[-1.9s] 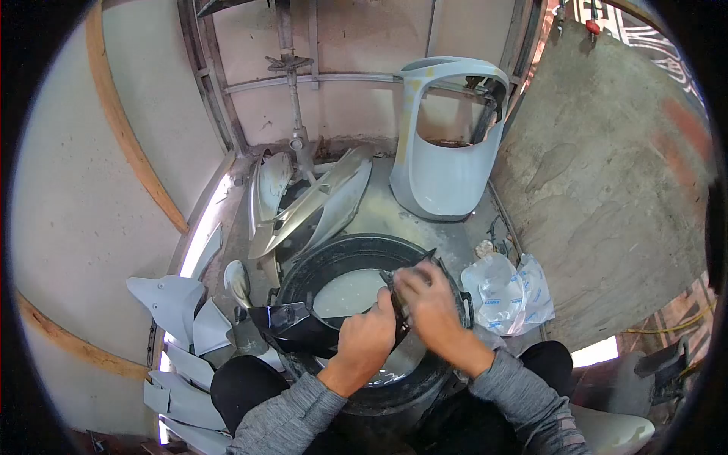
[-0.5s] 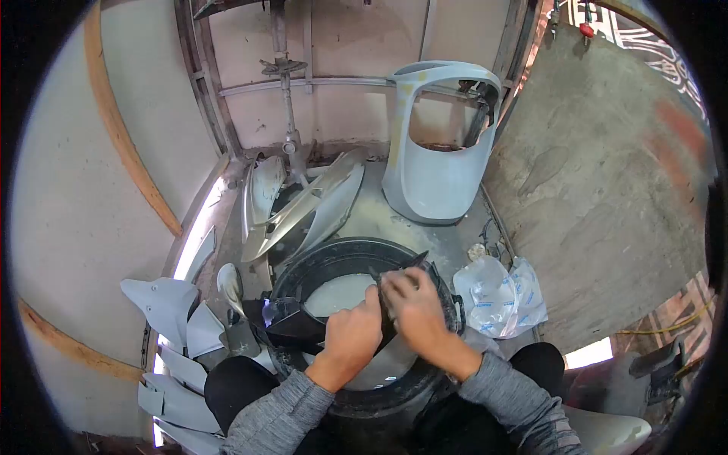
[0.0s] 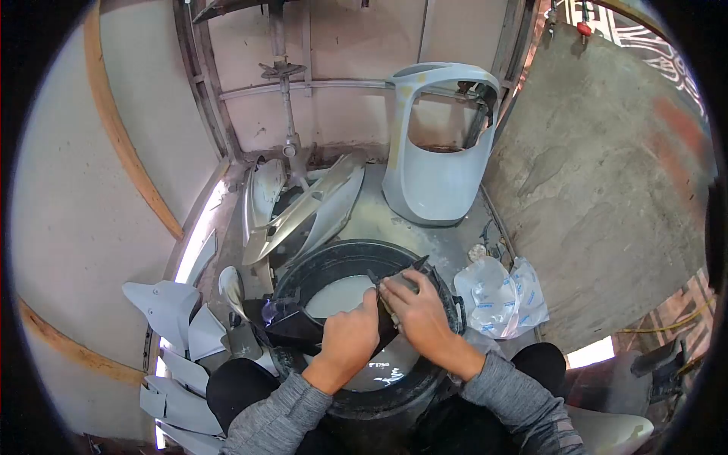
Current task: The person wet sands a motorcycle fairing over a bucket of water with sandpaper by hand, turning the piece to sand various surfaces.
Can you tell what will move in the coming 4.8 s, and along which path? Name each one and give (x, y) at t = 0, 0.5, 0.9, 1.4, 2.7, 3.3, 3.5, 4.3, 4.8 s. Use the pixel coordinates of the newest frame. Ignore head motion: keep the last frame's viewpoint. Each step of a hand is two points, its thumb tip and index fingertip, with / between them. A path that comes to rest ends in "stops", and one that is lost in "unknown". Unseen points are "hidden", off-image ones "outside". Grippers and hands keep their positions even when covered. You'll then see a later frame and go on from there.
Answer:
black plastic motorcycle fairing: (330, 323) (331, 320) (331, 315) (332, 315) (334, 318) (332, 322) (336, 320) (343, 315) (349, 312)
folded gray sandpaper pad: (394, 293) (401, 290) (418, 286) (406, 296) (401, 296) (398, 290) (398, 290) (434, 276) (440, 270)
right hand: (399, 312)/(382, 284) (403, 307)/(392, 278) (423, 298)/(410, 269) (424, 302)/(409, 274) (407, 307)/(396, 280) (404, 306)/(389, 281) (397, 305)/(389, 283) (439, 286)/(429, 255) (446, 282)/(438, 250)

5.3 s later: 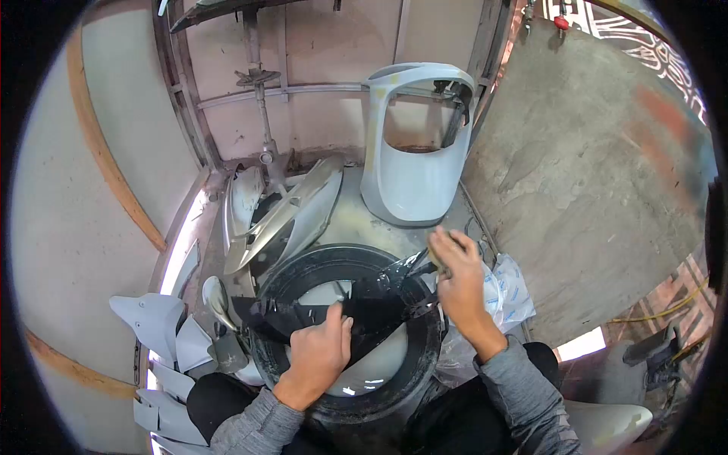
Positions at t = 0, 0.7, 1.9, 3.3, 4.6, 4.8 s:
black plastic motorcycle fairing: (341, 314) (325, 318) (322, 317) (316, 325) (305, 325) (306, 325)
folded gray sandpaper pad: (438, 256) (409, 288) (400, 297) (398, 298) (380, 306) (384, 306)
right hand: (447, 272)/(433, 237) (421, 296)/(404, 262) (414, 314)/(393, 282) (408, 308)/(391, 279) (398, 320)/(373, 297) (393, 321)/(373, 296)

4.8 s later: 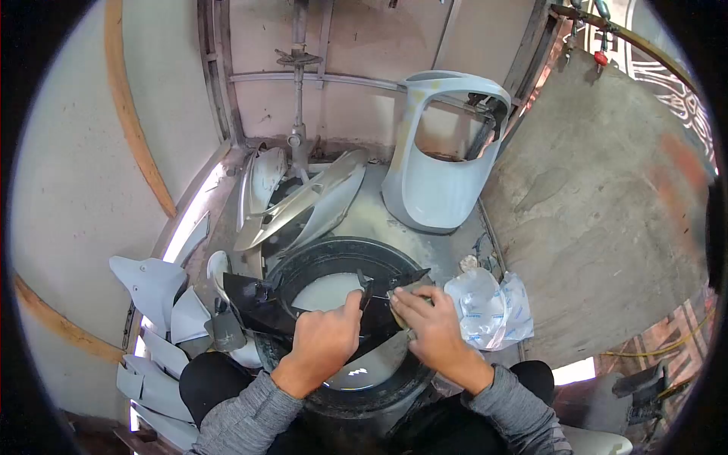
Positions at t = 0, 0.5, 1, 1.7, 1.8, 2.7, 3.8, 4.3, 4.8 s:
folded gray sandpaper pad: (406, 305) (398, 301) (398, 303) (416, 292) (389, 305) (413, 290) (429, 288) (422, 292) (411, 298)
right hand: (412, 321)/(398, 293) (406, 318)/(392, 286) (406, 325)/(390, 287) (421, 310)/(408, 274) (400, 319)/(385, 287) (419, 306)/(408, 275) (441, 295)/(426, 267) (424, 314)/(406, 285) (421, 313)/(404, 285)

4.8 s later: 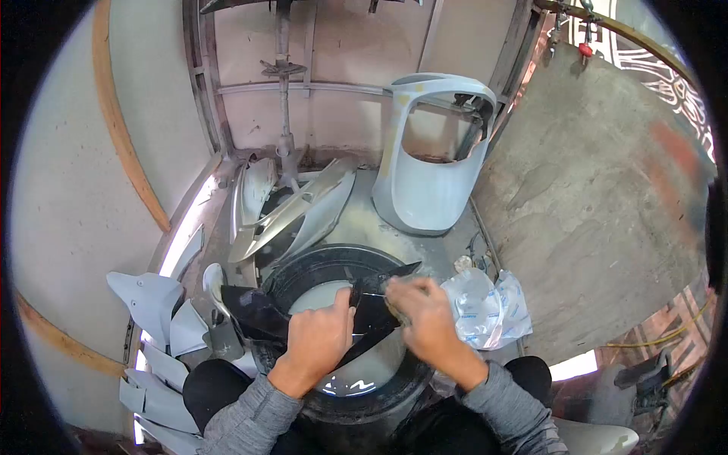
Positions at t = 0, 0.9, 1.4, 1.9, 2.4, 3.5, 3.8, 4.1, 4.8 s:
black plastic motorcycle fairing: (326, 315) (322, 314) (339, 311) (360, 290) (387, 300) (326, 307) (331, 311) (335, 308) (343, 306)
folded gray sandpaper pad: (399, 303) (405, 290) (425, 275) (456, 265) (435, 280) (342, 360) (341, 366) (349, 363) (360, 355)
left hand: (355, 314)/(346, 294) (353, 316)/(346, 297) (345, 310)/(335, 290) (345, 290)/(333, 281) (380, 318)/(372, 288) (348, 339)/(350, 319) (351, 339)/(352, 319) (358, 340)/(356, 316) (368, 351)/(364, 323)
right hand: (410, 317)/(391, 290) (415, 305)/(395, 277) (434, 287)/(418, 263) (447, 264)/(449, 242) (419, 274)/(423, 249) (353, 363)/(331, 339) (346, 373)/(333, 342) (362, 370)/(339, 346) (367, 362)/(350, 335)

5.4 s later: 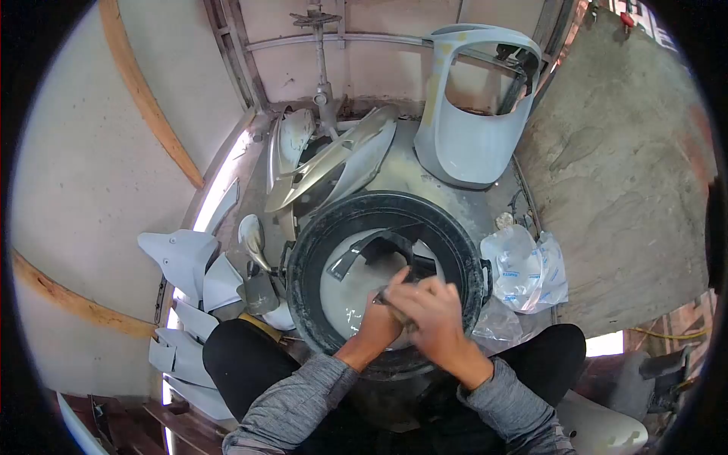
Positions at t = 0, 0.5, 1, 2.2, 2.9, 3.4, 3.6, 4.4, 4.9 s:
black plastic motorcycle fairing: (390, 251) (392, 251) (398, 251) (392, 252) (403, 250) (405, 252) (395, 248) stops
folded gray sandpaper pad: (400, 311) (407, 304) (419, 291) (407, 303) (416, 303) (397, 311) (444, 290) (428, 303) (415, 298)
left hand: (416, 306)/(411, 271) (420, 302)/(416, 274) (366, 259)/(398, 248) (339, 253)/(367, 230) (346, 251)/(368, 224) (344, 251)/(367, 224) (334, 248)/(364, 224) (344, 252)/(372, 229) (342, 252)/(372, 228)
right hand: (410, 315)/(390, 289) (410, 316)/(394, 284) (409, 293)/(402, 275) (410, 324)/(393, 291) (414, 317)/(402, 288) (412, 323)/(396, 296) (429, 295)/(428, 271) (417, 308)/(413, 287) (402, 316)/(400, 285)

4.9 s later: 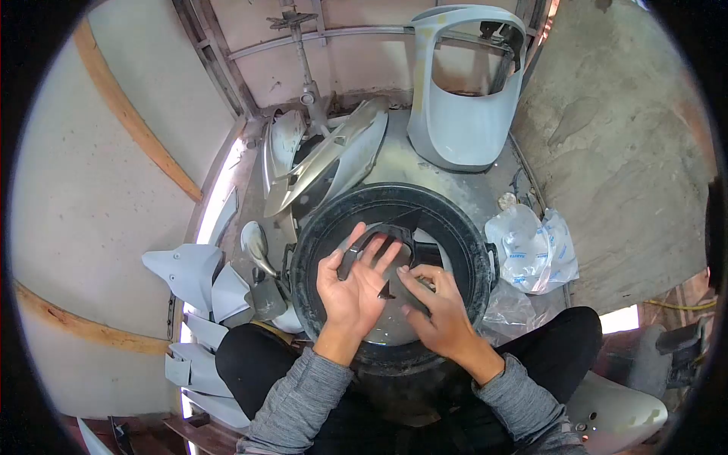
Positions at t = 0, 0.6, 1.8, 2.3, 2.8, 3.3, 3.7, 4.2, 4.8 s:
black plastic motorcycle fairing: (396, 240) (397, 243) (396, 235) (401, 237) (398, 237) (403, 239) (405, 244) (394, 259) (397, 256)
folded gray sandpaper pad: (416, 290) (415, 294) (410, 290) (420, 284) (421, 272) (423, 253) (422, 259) (413, 261) (401, 266)
left hand: (336, 250)/(366, 223) (337, 251)/(365, 219) (333, 243)/(361, 218) (337, 245)/(368, 220) (333, 241)/(371, 220) (339, 245)/(380, 223) (335, 278)/(372, 247) (333, 303)/(360, 282) (331, 304)/(354, 285)
right hand: (405, 310)/(400, 278) (411, 311)/(400, 282) (404, 314)/(392, 286) (411, 305)/(399, 278) (421, 290)/(409, 261) (420, 272)/(413, 241) (420, 274)/(413, 255) (414, 273)/(409, 255) (400, 282)/(395, 260)

